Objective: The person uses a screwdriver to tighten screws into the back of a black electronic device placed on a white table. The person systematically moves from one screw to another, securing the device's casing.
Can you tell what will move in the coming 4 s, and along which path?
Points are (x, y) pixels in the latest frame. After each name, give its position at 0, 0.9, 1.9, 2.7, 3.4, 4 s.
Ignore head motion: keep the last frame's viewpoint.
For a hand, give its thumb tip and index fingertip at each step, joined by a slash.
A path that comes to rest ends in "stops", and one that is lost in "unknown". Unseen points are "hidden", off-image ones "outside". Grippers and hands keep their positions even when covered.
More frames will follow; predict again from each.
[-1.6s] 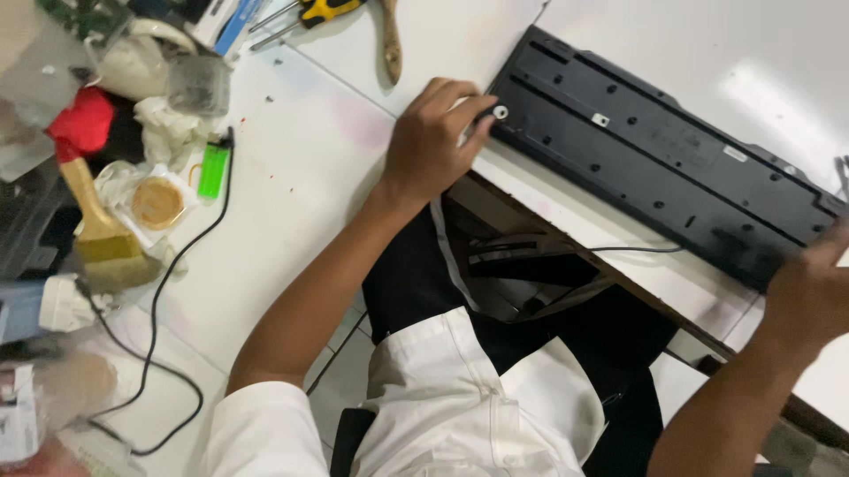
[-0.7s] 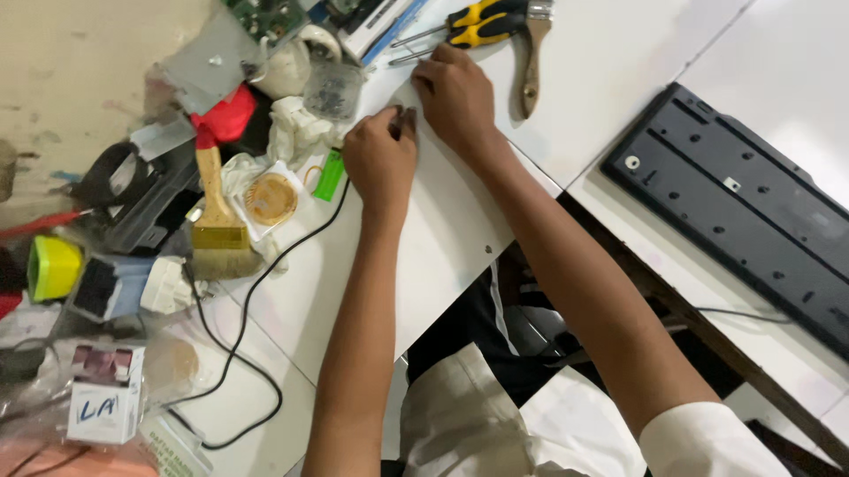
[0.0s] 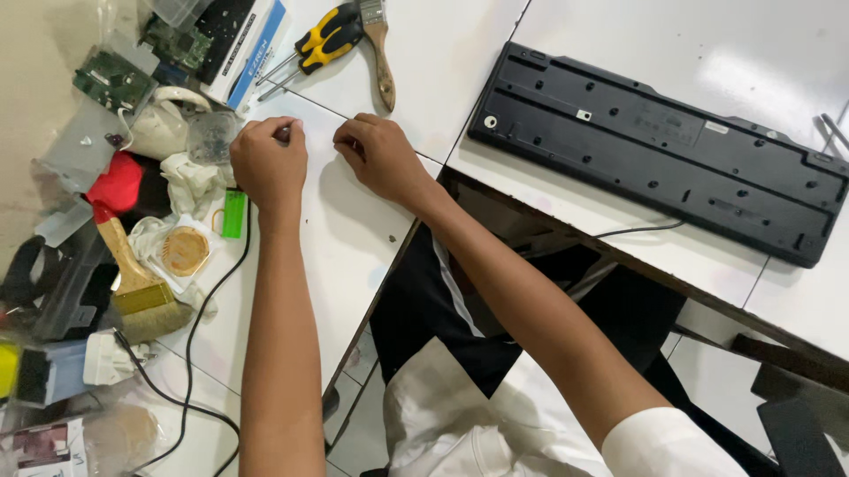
large yellow-black flathead screwdriver: (836, 130) (836, 130) outside (832, 130) outside outside
left hand: (295, 124)/(291, 122) (314, 118)/(304, 118) (631, 52)/(625, 29) (522, 34)/(531, 19) (510, 54)/(512, 30) (515, 48)/(519, 31)
right hand: (340, 149)/(338, 142) (550, 104)/(549, 98) outside (827, 165)/outside outside outside

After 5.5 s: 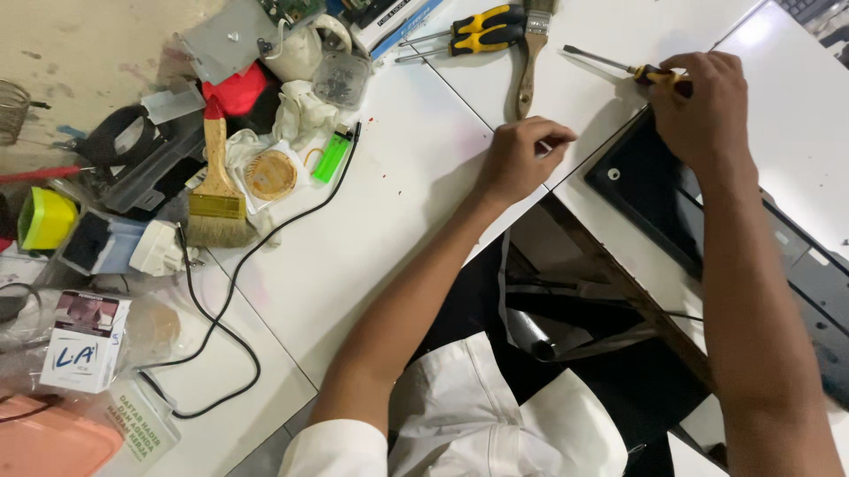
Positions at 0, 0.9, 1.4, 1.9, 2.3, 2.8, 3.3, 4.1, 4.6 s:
yellow-black Phillips screwdriver: (467, 25) (464, 31) outside outside (820, 163) (812, 165) (767, 211) (734, 207) outside
tiny dark screw: hidden hidden (572, 141) (752, 133) (753, 137) (753, 142) (730, 169) (699, 202) (700, 205)
left hand: (565, 142)/(576, 138) (479, 115)/(490, 102) (572, 147)/(572, 133) (740, 138)/(752, 120) (737, 144)/(748, 128) (739, 146)/(755, 117) (699, 200)/(700, 195) (682, 201)/(682, 194) (699, 199)/(683, 193)
right hand: (657, 85)/(663, 66) (501, 29)/(485, 15) outside outside (779, 144)/(786, 130) (770, 143)/(776, 129) (741, 206)/(737, 198) (711, 210)/(710, 202) outside

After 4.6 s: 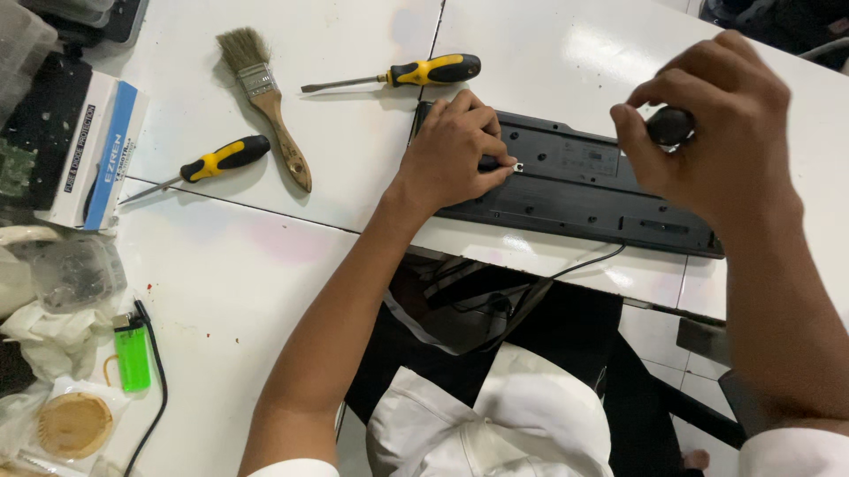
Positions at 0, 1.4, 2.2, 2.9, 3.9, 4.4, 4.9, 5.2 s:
yellow-black Phillips screwdriver: (667, 127) (599, 160) (600, 161) (598, 160) (570, 142) (569, 131) (565, 132) (568, 143)
left hand: (514, 164)/(500, 163) (516, 168)/(505, 166) (518, 170)/(522, 166) (519, 171)/(523, 165) (512, 170)/(516, 166) stops
right hand: (614, 109)/(636, 105) (609, 132)/(617, 145) (614, 134)/(620, 143) (614, 130)/(622, 145) (573, 138)/(572, 126) (554, 134)/(576, 110) (555, 109)/(569, 97) (560, 121)/(597, 127)

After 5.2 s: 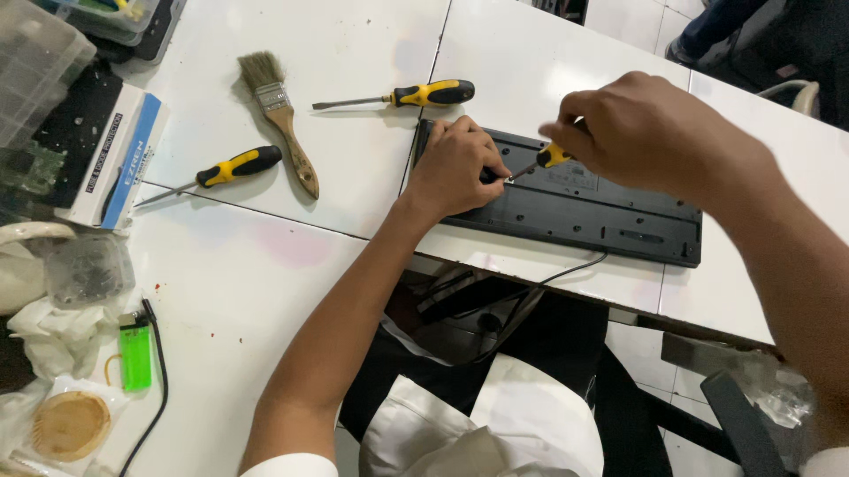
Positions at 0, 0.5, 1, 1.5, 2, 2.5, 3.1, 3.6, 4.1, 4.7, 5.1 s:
yellow-black Phillips screwdriver: (553, 154) (555, 150) (562, 140) (556, 141) (559, 144) (549, 145) (558, 144) (566, 153) (565, 152) (577, 154) (611, 148)
left hand: (503, 181)/(506, 179) (502, 181)/(506, 179) (539, 185)/(535, 157) (545, 174)/(510, 181) (531, 172)/(533, 171) (539, 174)/(507, 184) (542, 176)/(511, 187) (541, 184)/(536, 173) (537, 182)/(531, 172) (537, 186)/(532, 173) (527, 208)/(539, 178)
right hand: (546, 133)/(578, 141) (549, 128)/(560, 114) (556, 106)/(570, 120) (563, 145)/(558, 117) (557, 140)/(560, 124) (530, 124)/(572, 120) (563, 144)/(549, 114) (550, 146)/(584, 118) (533, 134)/(586, 140) (542, 150)/(570, 126) unknown

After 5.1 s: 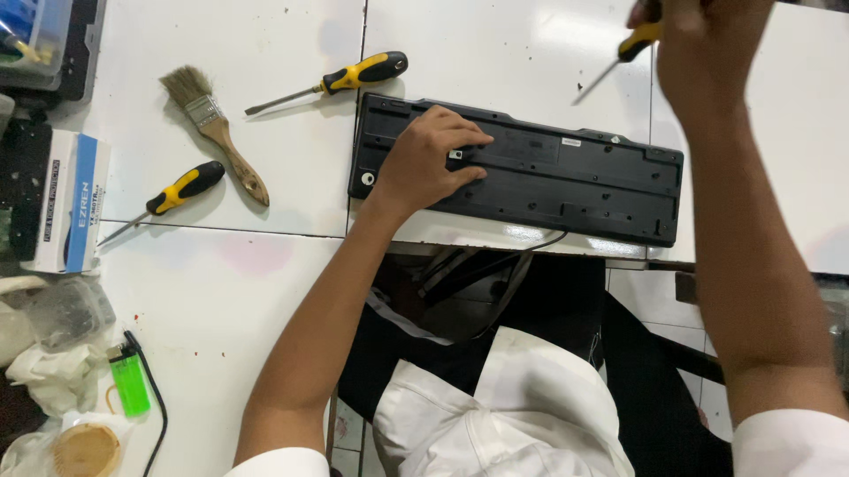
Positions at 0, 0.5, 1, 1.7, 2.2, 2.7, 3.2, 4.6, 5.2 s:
yellow-black Phillips screwdriver: (556, 93) (600, 79) (564, 116) (548, 122) (606, 133) (602, 44) (587, 84) (587, 88) (583, 92)
tiny dark screw: (578, 86) (576, 95) (534, 126) (505, 135) (535, 126) (518, 144) (512, 145) stops
left hand: (483, 175)/(488, 141) (479, 162)/(478, 142) (497, 149)/(495, 123) (506, 148)/(503, 136) (531, 132)/(529, 133) (514, 143)/(515, 143) (504, 147)/(508, 144) stops

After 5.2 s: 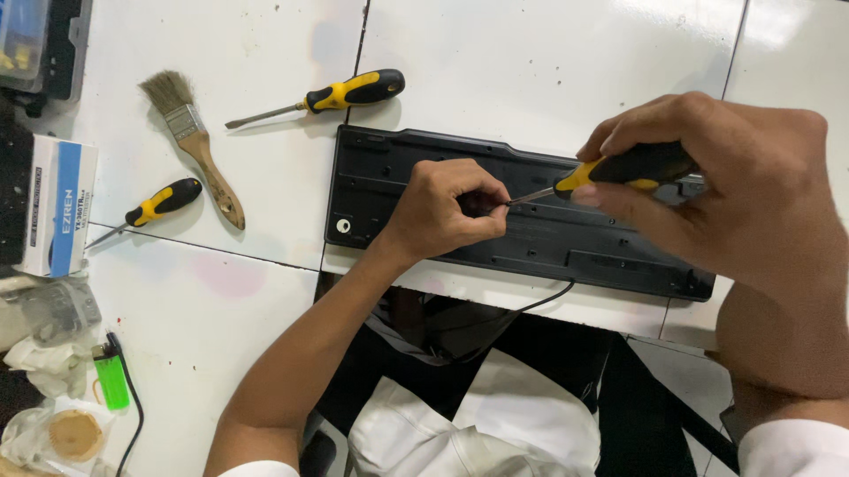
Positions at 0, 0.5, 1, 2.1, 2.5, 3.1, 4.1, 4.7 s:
yellow-black Phillips screwdriver: (589, 178) (599, 186) (592, 180) (593, 182) (577, 207) (602, 194) (617, 204) (599, 182)
tiny dark screw: (508, 204) (527, 205) hidden hidden hidden hidden hidden hidden
left hand: (501, 208)/(505, 206) (523, 210)/(523, 207) (538, 212)/(537, 207) (559, 205)/(559, 201) (546, 212)/(535, 220) (564, 216)/(556, 205) (563, 219)/(571, 195) (555, 212)/(568, 197)
right hand: (575, 205)/(616, 143) (586, 198)/(611, 163) (577, 199)/(594, 170) (572, 208)/(575, 141) (581, 221)/(548, 190) (564, 210)/(636, 181) (596, 219)/(623, 202) (595, 216)/(586, 201)

